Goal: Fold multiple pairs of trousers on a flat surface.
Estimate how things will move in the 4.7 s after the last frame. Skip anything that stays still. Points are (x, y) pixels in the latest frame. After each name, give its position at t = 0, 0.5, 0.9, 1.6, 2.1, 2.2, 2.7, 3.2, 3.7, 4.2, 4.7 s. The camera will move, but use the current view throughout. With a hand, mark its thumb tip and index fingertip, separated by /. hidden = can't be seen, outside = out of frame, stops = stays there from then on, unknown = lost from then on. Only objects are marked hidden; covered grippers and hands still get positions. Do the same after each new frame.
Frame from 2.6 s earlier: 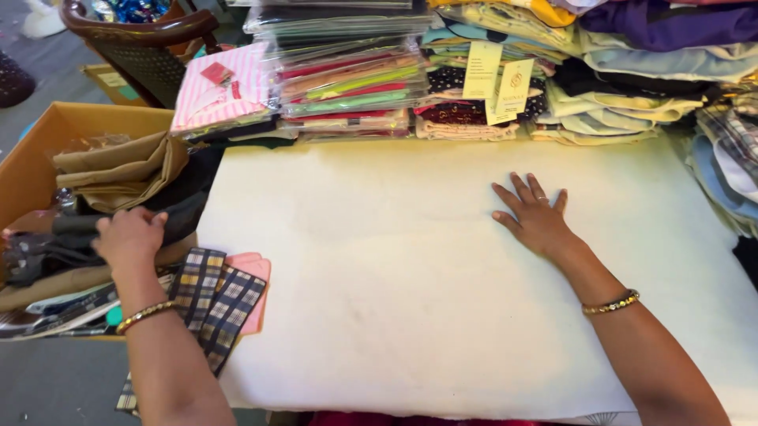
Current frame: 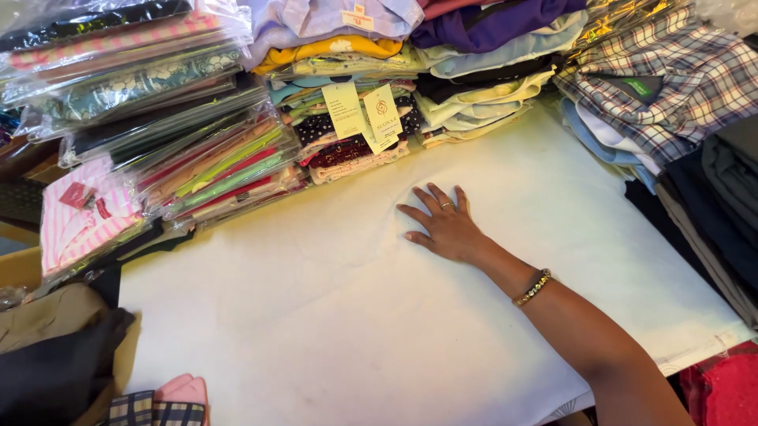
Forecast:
black trousers: hidden hidden hidden (304, 327) (307, 330) (304, 327) (372, 241) (381, 237) (368, 267) (360, 264) (353, 233)
right hand: (407, 234)/(401, 205) (405, 238)/(400, 210) (406, 242)/(399, 212) (406, 338)/(374, 294) (440, 282)/(434, 268) (426, 351)/(401, 320) (526, 175)/(532, 152) (546, 175)/(537, 168) (548, 139)/(544, 136) (525, 224)/(486, 168) (516, 205)/(493, 158)

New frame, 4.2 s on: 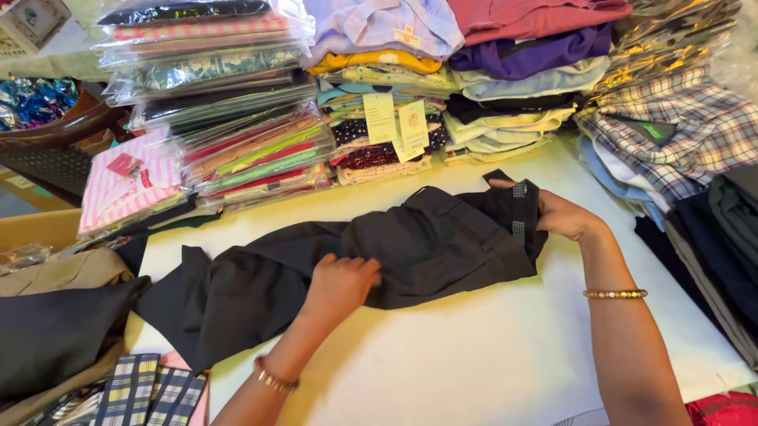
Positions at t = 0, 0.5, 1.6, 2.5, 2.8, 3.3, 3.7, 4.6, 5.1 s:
black trousers: (367, 258) (365, 228) (398, 146) (388, 285) (381, 274) (370, 276) (368, 270) (356, 262) (351, 257)
left hand: (370, 276)/(375, 261) (339, 246)/(329, 211) (89, 135)/(106, 108) (241, 315)/(264, 269) (402, 298)/(415, 261) (497, 237)/(486, 196) (453, 166)/(455, 138) (497, 213)/(505, 189) (500, 228)/(506, 197)
right hand: (520, 238)/(491, 185) (513, 220)/(497, 177) (670, 33)/(706, 11) (586, 258)/(580, 238) (519, 230)/(506, 207) (538, 241)/(521, 214) (544, 281)/(514, 237) (518, 219)/(519, 203) (513, 215)/(518, 184)

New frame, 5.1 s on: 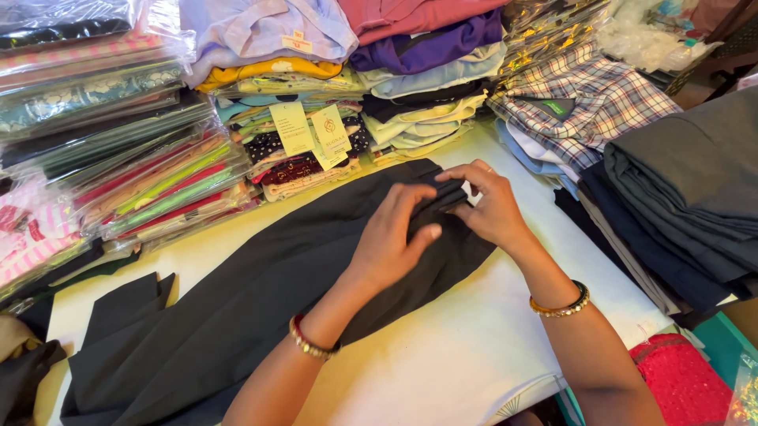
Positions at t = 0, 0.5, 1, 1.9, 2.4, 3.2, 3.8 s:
black trousers: (290, 284) (331, 247) (384, 224) (359, 267) (337, 168) (326, 265) (311, 278)
left hand: (431, 229)/(429, 197) (313, 307)/(316, 281) (224, 330)/(236, 309) unknown
right hand: (447, 209)/(444, 178) (510, 158)/(529, 146) (602, 129)/(634, 124) (666, 124)/(684, 107) (627, 79)/(647, 57) (561, 270)/(548, 246) (532, 285)/(523, 262)

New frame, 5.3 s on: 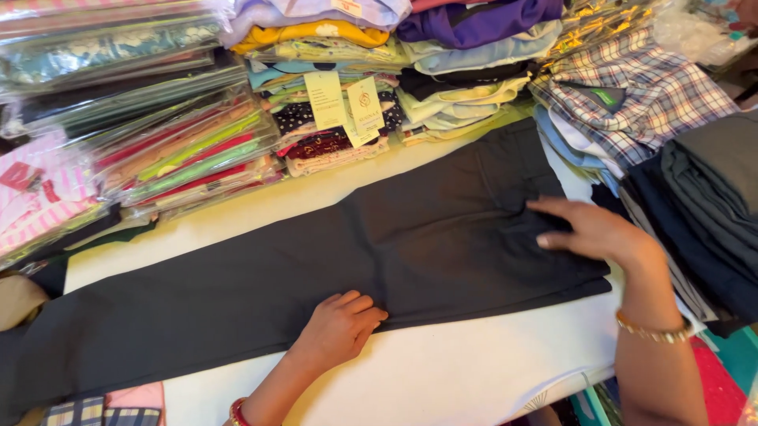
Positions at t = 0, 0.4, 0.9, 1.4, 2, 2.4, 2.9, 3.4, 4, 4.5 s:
black trousers: (332, 270) (328, 266) (326, 266) (323, 267) (319, 274) (300, 276) (377, 251) (414, 247) (411, 242) (425, 241)
left hand: (373, 325)/(382, 319) (370, 322)/(384, 316) (371, 328)/(382, 323) (436, 298)/(449, 252) (168, 322)/(138, 291) (44, 376)/(8, 380) (238, 276)/(204, 249) (318, 273)/(316, 251) (238, 263)/(228, 243) (272, 270)/(260, 244)
right hand: (542, 242)/(533, 203) (588, 289)/(568, 266) (592, 292)/(575, 273) (462, 192)/(472, 155) (464, 185)/(477, 151) (460, 183)/(472, 151) (461, 182)/(464, 154) (396, 223)/(389, 202) (354, 254)/(357, 211) (452, 211)/(445, 195)

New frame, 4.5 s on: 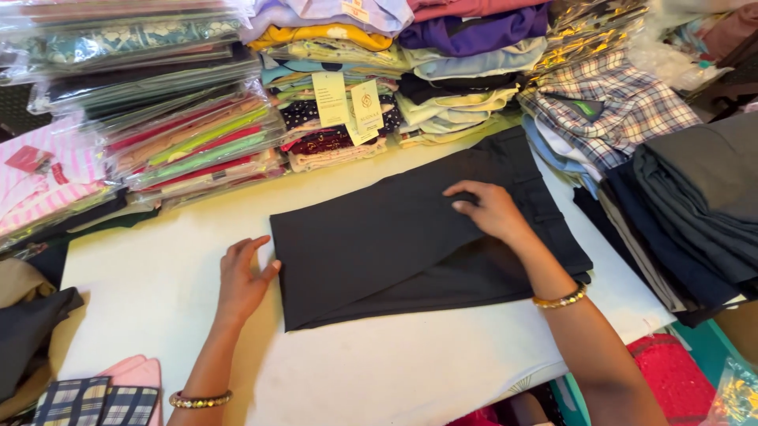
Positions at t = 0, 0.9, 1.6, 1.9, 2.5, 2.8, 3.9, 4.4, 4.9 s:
black trousers: (426, 237) (440, 232) (372, 244) (370, 241) (376, 245) (376, 250) (385, 251) (441, 231) (439, 233)
left hand: (277, 264)/(266, 239) (336, 249)/(332, 213) (330, 263)/(327, 217) (350, 277)/(349, 232) (350, 275)/(347, 232) (348, 283)/(345, 239) (271, 266)/(271, 246) (481, 224)/(470, 205) (453, 258)/(448, 220)
right hand: (452, 208)/(445, 193) (511, 207)/(513, 192) (420, 254)/(411, 211) (429, 251)/(422, 209) (452, 226)/(454, 196) (458, 236)/(456, 205) (452, 206)/(450, 182) (475, 193)/(471, 187) (470, 218)/(481, 180)

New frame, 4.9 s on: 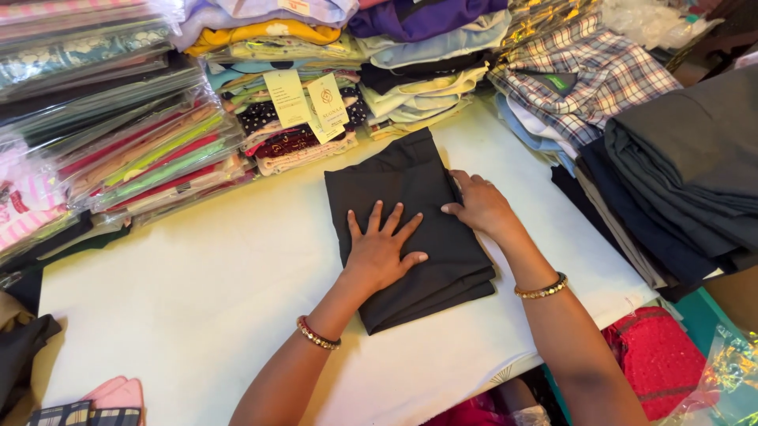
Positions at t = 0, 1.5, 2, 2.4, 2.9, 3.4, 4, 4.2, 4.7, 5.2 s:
black trousers: (409, 231) (319, 268) (319, 268) (319, 268) (336, 243) (334, 237) (334, 234) (327, 235) stops
left hand: (426, 255)/(419, 215) (229, 312)/(174, 251) unknown
right hand: (444, 210)/(452, 170) (384, 299)/(348, 266) (340, 242)/(310, 208) (361, 234)/(338, 199) (369, 246)/(361, 196) (385, 218)/(381, 187) (390, 196)/(392, 170) (392, 201)/(386, 169) (396, 289)/(369, 253) (399, 275)/(379, 249)

